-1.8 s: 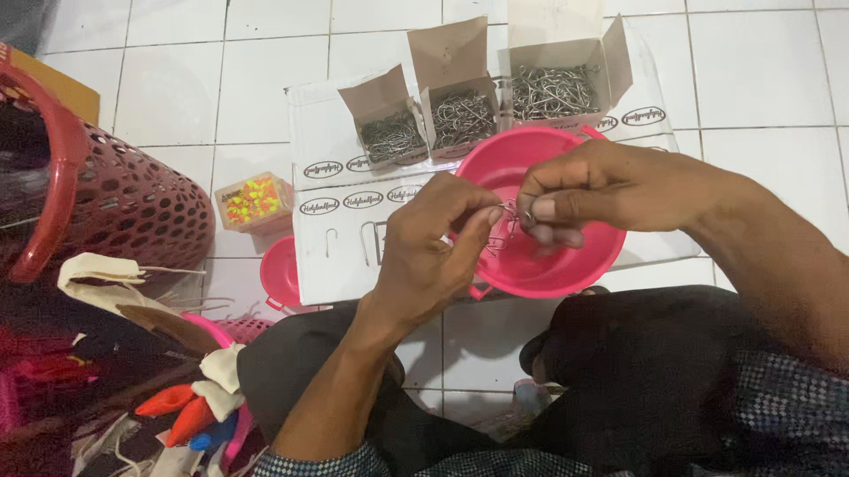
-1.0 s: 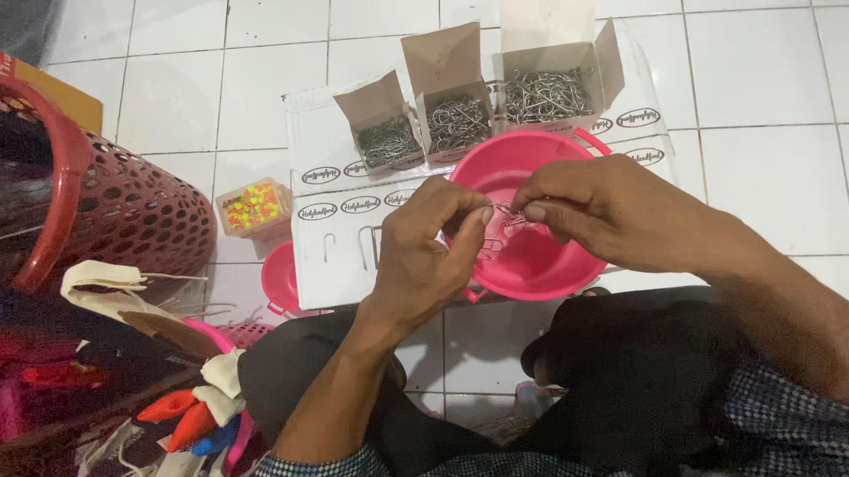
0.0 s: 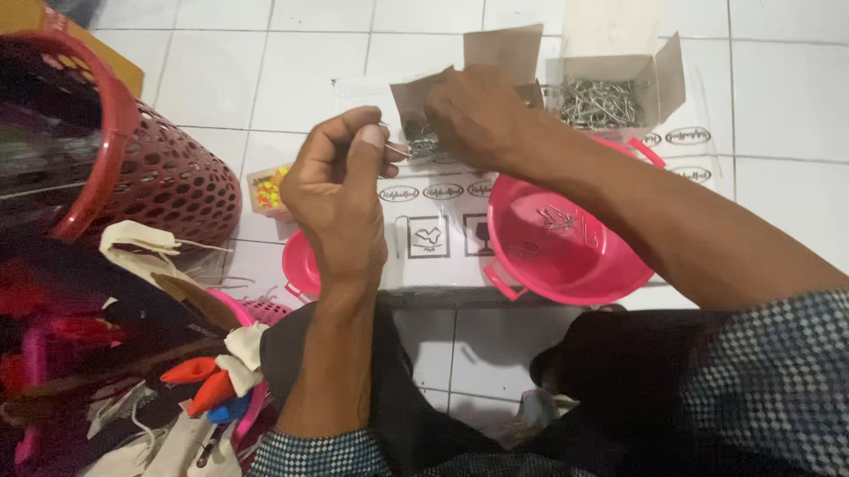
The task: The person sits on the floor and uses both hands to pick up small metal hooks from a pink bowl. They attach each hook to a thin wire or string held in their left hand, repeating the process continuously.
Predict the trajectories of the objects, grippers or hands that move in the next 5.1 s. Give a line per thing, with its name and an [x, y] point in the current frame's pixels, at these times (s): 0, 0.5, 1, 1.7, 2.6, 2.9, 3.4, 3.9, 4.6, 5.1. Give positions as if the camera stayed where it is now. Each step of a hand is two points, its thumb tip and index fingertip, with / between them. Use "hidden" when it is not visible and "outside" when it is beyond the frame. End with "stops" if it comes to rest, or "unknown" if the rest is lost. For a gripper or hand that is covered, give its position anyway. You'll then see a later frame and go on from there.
large metal fishing hook: [394, 146] [451, 167] [472, 182] [526, 218] [377, 141] [381, 144] [390, 144] [396, 149] [428, 164] [433, 167]
small metal fishing hook: hidden hidden hidden [545, 191] [443, 108] [421, 116] hidden hidden hidden hidden
left hand: [370, 128]/[374, 116] [432, 148]/[433, 131] [454, 161]/[462, 147] [528, 205]/[527, 180] [358, 131]/[359, 114] [357, 131]/[363, 115] [367, 130]/[372, 116] [373, 135]/[378, 122] [409, 147]/[411, 135] [416, 149]/[417, 137]
right hand: [446, 111]/[459, 119] [567, 204]/[565, 217] [527, 200]/[527, 209] [555, 201]/[551, 197] [481, 111]/[490, 124] [446, 101]/[465, 115] [432, 129]/[426, 128] [522, 158]/[531, 179] [525, 231]/[530, 231] [555, 231]/[557, 230]

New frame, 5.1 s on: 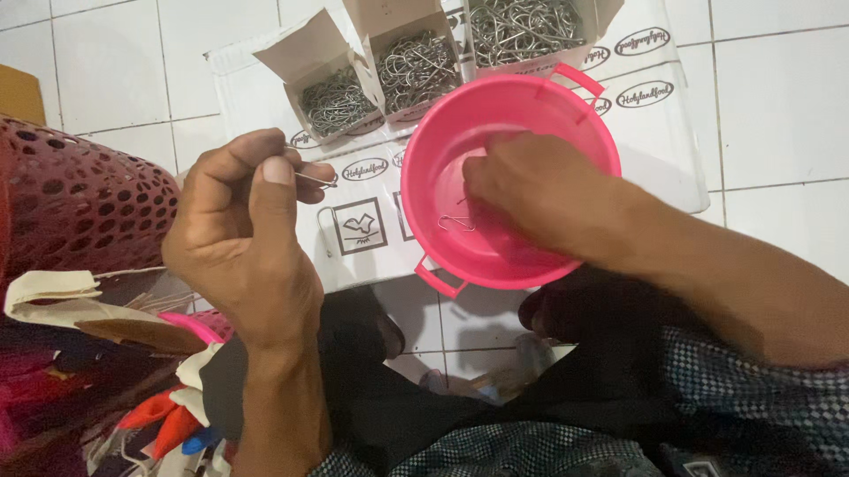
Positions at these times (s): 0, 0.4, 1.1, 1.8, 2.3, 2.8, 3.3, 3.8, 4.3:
large metal fishing hook: [308, 176] [312, 179] [326, 184] [404, 205] [457, 213] [439, 197] [423, 179] [417, 144] [422, 218]
small metal fishing hook: hidden hidden hidden [471, 190] [483, 214] [458, 190] [446, 175] hidden hidden
left hand: [274, 160]/[276, 141] [278, 161]/[280, 147] [296, 165]/[300, 147] [388, 189]/[393, 171] [448, 211]/[453, 210] [433, 200]/[427, 198] [404, 178]/[409, 186] [389, 166]/[396, 179] [416, 182]/[417, 185]
right hand: [500, 201]/[503, 197] [482, 218]/[482, 206] [492, 182]/[504, 193] [490, 180]/[489, 195] [485, 204]/[482, 229] [480, 181]/[442, 141] [457, 173]/[444, 118] [480, 163]/[462, 159] [424, 174]/[404, 167]

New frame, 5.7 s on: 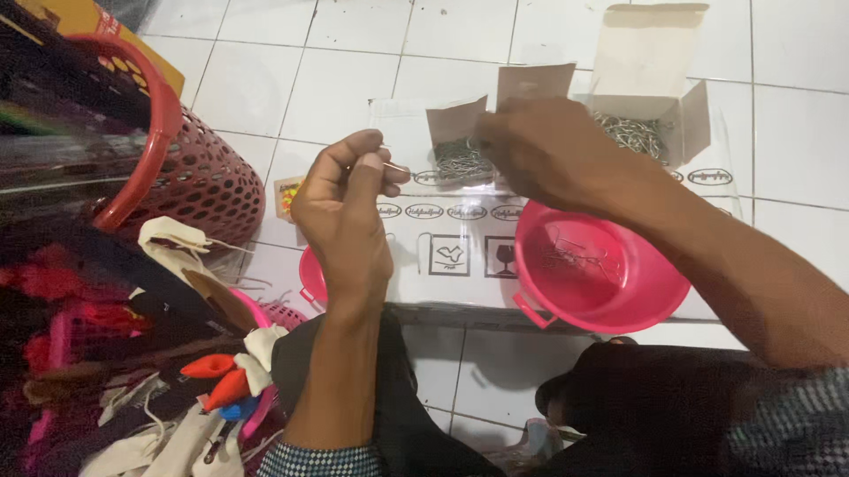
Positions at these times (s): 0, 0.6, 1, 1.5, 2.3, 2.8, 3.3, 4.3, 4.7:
large metal fishing hook: [394, 166] [409, 172] [448, 185] [451, 190] [480, 205] [542, 245] [574, 258] [427, 183] [387, 168]
left hand: [375, 159]/[381, 142] [383, 164]/[390, 145] [424, 174]/[437, 162] [429, 178]/[441, 166] [462, 191]/[478, 178] [537, 230]/[548, 213] [565, 250]/[567, 254] [407, 157]/[420, 158] [360, 147]/[378, 142]
right hand: [500, 144]/[514, 162] [525, 166]/[548, 188] [570, 247]/[564, 244] [557, 232]/[565, 239] [548, 233]/[566, 242] [603, 237]/[596, 250] [591, 253]/[583, 261] [475, 175]/[494, 190] [478, 139]/[473, 151]

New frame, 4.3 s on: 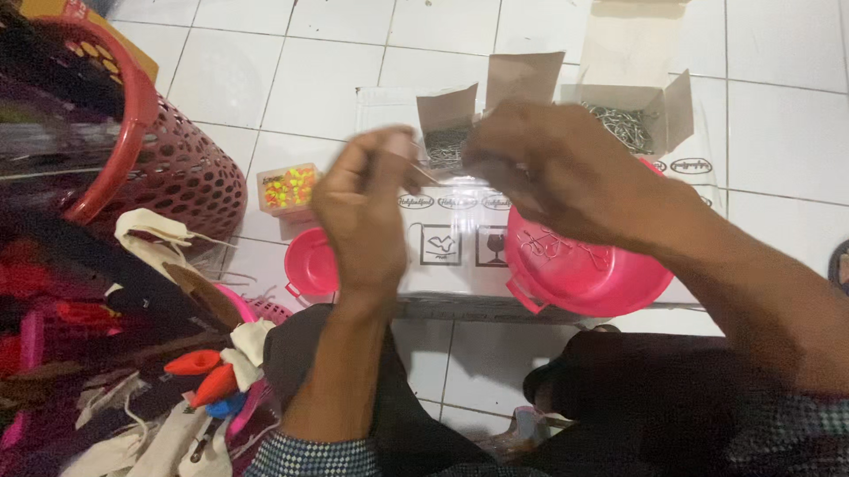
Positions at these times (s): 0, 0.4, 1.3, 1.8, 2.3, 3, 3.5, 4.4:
large metal fishing hook: [422, 168] [381, 152] [463, 180] [470, 186] [512, 206] [565, 258] [556, 230] [375, 148]
small metal fishing hook: hidden hidden hidden hidden [569, 225] [587, 212] [561, 226] hidden
left hand: [402, 141]/[415, 142] [355, 130]/[372, 126] [446, 155]/[457, 151] [452, 162]/[464, 157] [504, 176]/[510, 188] [574, 236]/[575, 235] [549, 218]/[548, 224] [347, 137]/[361, 119]
right hand: [470, 160]/[489, 175] [468, 128]/[463, 140] [539, 228]/[542, 236] [533, 225]/[563, 231] [587, 219]/[567, 217] [603, 208]/[600, 190] [573, 227]/[564, 222] [481, 121]/[488, 137]

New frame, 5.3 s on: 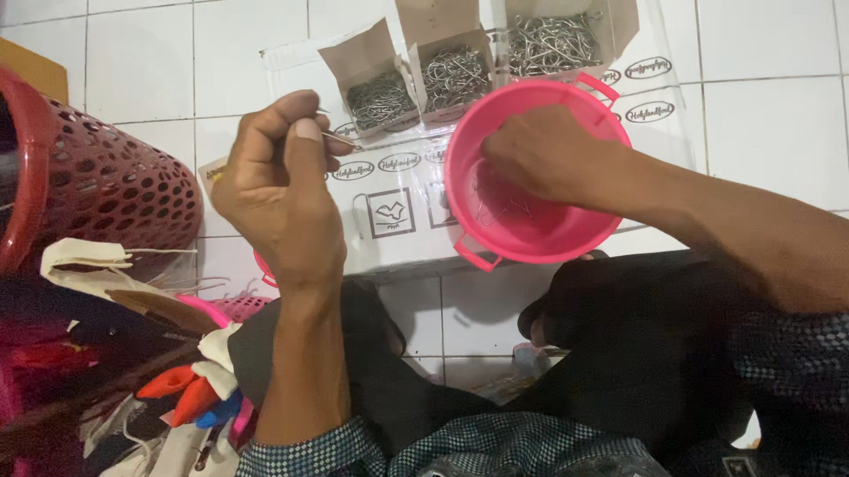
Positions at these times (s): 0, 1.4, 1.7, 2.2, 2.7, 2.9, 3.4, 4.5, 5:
large metal fishing hook: [338, 138] [480, 189] [490, 185] [495, 188] [496, 191] [474, 188] stops
small metal fishing hook: hidden [509, 171] [508, 180] [507, 192] [507, 184] hidden hidden hidden hidden
left hand: [302, 122]/[314, 103] [477, 158]/[476, 158] [487, 161]/[488, 154] [490, 166]/[497, 158] [492, 167]/[497, 161] [467, 158]/[471, 157] [459, 158]/[462, 160] [459, 162]/[463, 164] [464, 164]/[467, 166]
right hand: [496, 159]/[523, 169] [529, 159]/[506, 159] [527, 182]/[510, 197] [525, 195]/[504, 195] [520, 187]/[498, 182] [535, 161]/[523, 120] [573, 180]/[620, 98] [583, 192]/[686, 91] [567, 195]/[629, 110]

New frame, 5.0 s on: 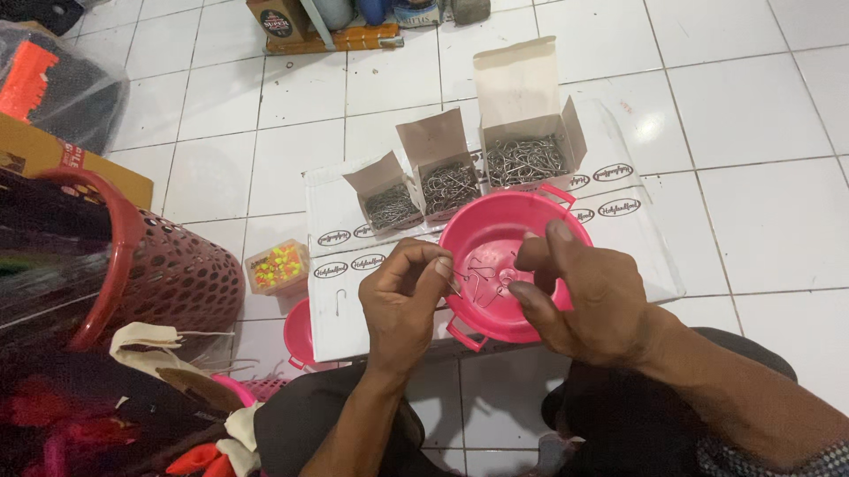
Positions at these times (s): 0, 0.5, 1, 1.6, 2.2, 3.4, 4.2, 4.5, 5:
right hand: [521, 286]/[548, 224] [502, 292]/[492, 259] [500, 291]/[487, 260] [508, 290]/[496, 254] [525, 284]/[564, 225] [522, 289]/[558, 232] stops

